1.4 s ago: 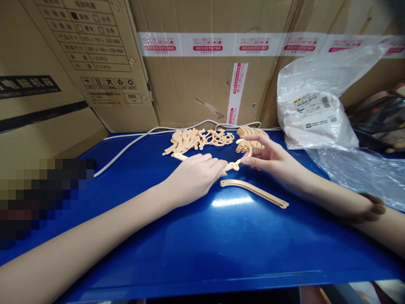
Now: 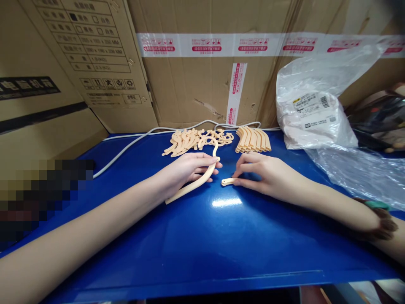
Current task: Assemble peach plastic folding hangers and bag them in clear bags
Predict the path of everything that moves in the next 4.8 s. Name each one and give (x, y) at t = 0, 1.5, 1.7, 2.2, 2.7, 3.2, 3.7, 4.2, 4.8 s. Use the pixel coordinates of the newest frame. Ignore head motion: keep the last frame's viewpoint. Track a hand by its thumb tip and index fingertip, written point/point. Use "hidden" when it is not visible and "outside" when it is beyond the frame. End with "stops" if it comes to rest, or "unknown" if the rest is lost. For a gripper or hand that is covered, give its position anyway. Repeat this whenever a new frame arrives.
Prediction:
peach folding hanger with hook: (204, 177) (212, 183) (211, 184) (213, 184) (215, 184) stops
peach curved hanger arm: (244, 183) (248, 176) (248, 175) (252, 176) (252, 178) (251, 181) stops
left hand: (221, 160)/(220, 165) (230, 168)/(232, 170) (229, 167)/(231, 169) (231, 171)/(228, 172) (230, 171)/(231, 173) (226, 175)/(232, 185) (227, 176)/(234, 185) (229, 175)/(237, 186) (231, 173)/(231, 190)
right hand: (234, 181)/(234, 182) (234, 182)/(239, 181) (235, 181)/(235, 181) (233, 181)/(235, 184) (233, 181)/(247, 190) (233, 185)/(247, 193) (233, 188)/(246, 195) (233, 185)/(249, 195) (230, 188)/(238, 194)

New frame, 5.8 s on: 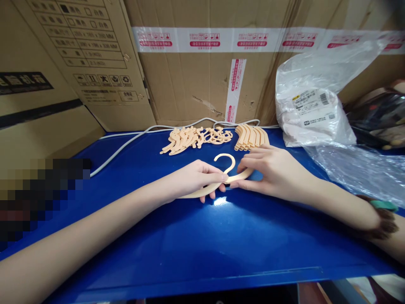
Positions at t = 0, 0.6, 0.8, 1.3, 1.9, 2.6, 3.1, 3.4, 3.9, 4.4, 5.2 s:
peach folding hanger with hook: (216, 186) (216, 185) (217, 186) (241, 183) (243, 176) (243, 177) (242, 178) (237, 178) (233, 178) stops
peach curved hanger arm: (248, 171) (234, 161) (233, 158) (231, 152) (234, 150) (235, 159) stops
left hand: (230, 179)/(231, 188) (230, 182)/(228, 189) (232, 184)/(228, 190) (235, 193)/(236, 187) (225, 177)/(223, 176) (219, 179)/(220, 180) (220, 179)/(223, 179) (201, 149)/(203, 149) (182, 142)/(173, 145) (183, 144)/(174, 143) (172, 141)/(172, 141)
right hand: (231, 184)/(241, 178) (230, 181)/(228, 158) (231, 181)/(225, 171) (234, 167)/(241, 170) (248, 159)/(241, 161) (245, 160)/(240, 164) (245, 159)/(239, 164) (239, 168)/(233, 169) (236, 178)/(231, 177) stops

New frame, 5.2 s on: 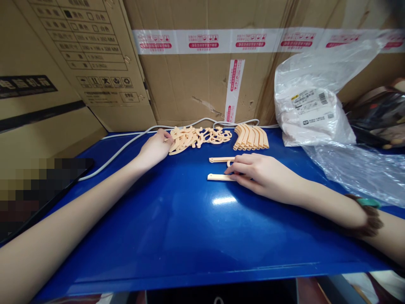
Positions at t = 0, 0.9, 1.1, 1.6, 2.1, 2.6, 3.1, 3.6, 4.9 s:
peach folding hanger with hook: (230, 177) (230, 178) (230, 178) (231, 177) (237, 173) (244, 173) (243, 175) (238, 170) (244, 170)
peach curved hanger arm: (231, 159) (230, 159) (231, 159) (231, 159) (234, 156) (238, 156) (236, 157) (240, 156) (252, 147)
peach hanger clip piece: hidden (172, 134) (169, 127) (164, 107) (201, 139) (207, 173) (209, 178) (218, 177) (214, 170)
peach hanger clip piece: hidden hidden hidden (169, 111) (207, 146) (205, 167) (206, 170) hidden hidden
left hand: (172, 141)/(172, 141) (168, 128)/(169, 129) (166, 122)/(168, 123) (159, 104)/(160, 102) (201, 133)/(197, 134) (199, 166)/(193, 169) (204, 185)/(204, 172) (222, 181)/(217, 179) (229, 181)/(211, 175)
right hand: (232, 176)/(227, 176) (232, 176)/(228, 176) (232, 176)/(227, 176) (231, 177)/(227, 177) (238, 176)/(237, 177) (248, 178)/(246, 178) (235, 182)/(232, 180) (230, 176)/(232, 177) (236, 180)/(240, 182)

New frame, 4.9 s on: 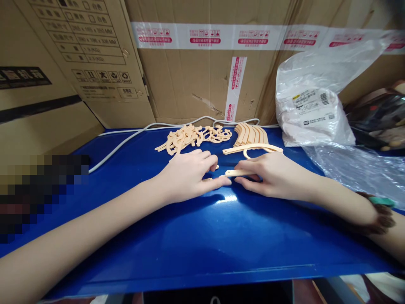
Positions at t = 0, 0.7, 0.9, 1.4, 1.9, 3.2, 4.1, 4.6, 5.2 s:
peach folding hanger with hook: (244, 171) (243, 172) (240, 177) (238, 178) (239, 172) (238, 174) (240, 176) (240, 172) (239, 173)
peach curved hanger arm: (253, 147) (251, 151) (250, 152) (246, 153) (248, 146) (248, 143) (246, 147) (248, 144) (248, 144)
peach hanger clip piece: (214, 170) (215, 170) (212, 161) (210, 163) (210, 168) (212, 172) stops
left hand: (229, 181)/(211, 175) (218, 169)/(207, 180) (214, 159)/(207, 168) (210, 164)/(205, 171) (216, 169)/(204, 178) (227, 184)/(206, 186) (221, 183)/(207, 184) (222, 179)/(208, 182) (219, 179)/(206, 181)
right hand: (237, 181)/(240, 182) (234, 181)/(235, 181) (232, 185)/(232, 185) (230, 185)/(225, 183) (231, 180)/(226, 174) (233, 182)/(226, 176) (228, 186)/(229, 183) (231, 181)/(227, 179) (230, 182)/(225, 179)

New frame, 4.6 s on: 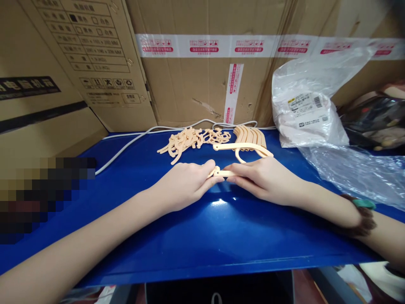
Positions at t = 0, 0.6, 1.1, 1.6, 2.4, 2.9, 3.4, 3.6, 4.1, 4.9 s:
peach folding hanger with hook: (238, 171) (236, 172) (235, 174) (233, 176) (234, 178) stops
peach curved hanger arm: (244, 145) (244, 145) (244, 150) (243, 149) (242, 151) (240, 157) (242, 154) (242, 154) (239, 160) (240, 152)
peach hanger clip piece: (213, 172) (213, 173) (213, 177) (214, 179) (215, 180) (216, 180) (213, 181) (212, 182) (213, 182) (210, 185)
left hand: (221, 178)/(208, 181) (218, 178)/(206, 180) (221, 179)/(212, 182) (218, 181)/(208, 186) (217, 183)/(203, 185) (218, 182)/(206, 183) (217, 180)/(206, 187) (216, 181)/(205, 188) (217, 182)/(206, 187) (216, 184)/(204, 190)
right hand: (229, 179)/(226, 178) (229, 180)/(224, 179) (231, 182)/(222, 180) (232, 182)/(220, 180) (230, 183)/(221, 181) (228, 185)/(223, 189) (229, 183)/(226, 188) (229, 184)/(226, 189) (226, 185)/(221, 192) (229, 184)/(226, 189)

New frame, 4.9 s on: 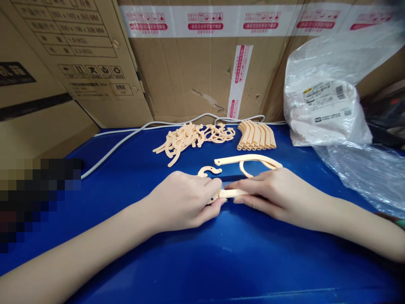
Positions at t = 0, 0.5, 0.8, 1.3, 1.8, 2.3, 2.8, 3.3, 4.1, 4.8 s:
peach folding hanger with hook: (242, 192) (243, 176) (251, 195) (250, 202) (247, 196) (247, 193) (248, 192) (248, 190) (246, 206) (220, 221)
peach curved hanger arm: (250, 157) (240, 147) (248, 155) (247, 156) (250, 153) (251, 147) (252, 148) (251, 149) (245, 173) (241, 196)
peach hanger clip piece: (213, 198) (207, 182) (210, 199) (204, 181) (225, 171) (231, 175) (234, 185) (231, 188) (227, 189) (220, 190)
left hand: (221, 197)/(206, 204) (212, 181)/(201, 187) (212, 200)/(205, 206) (206, 202)/(210, 210) (209, 181)/(219, 186) (208, 184)/(218, 185) (220, 192)/(220, 191) (219, 189)/(222, 187) (212, 180)/(223, 176) (212, 180)/(220, 176)
right hand: (237, 198)/(233, 200) (254, 163)/(247, 160) (252, 167)/(249, 172) (253, 170)/(245, 171) (261, 166)/(245, 165) (257, 161)/(247, 160) (256, 163)/(248, 162) (256, 164)/(247, 163) (249, 183)/(240, 184) (239, 212)/(241, 209)

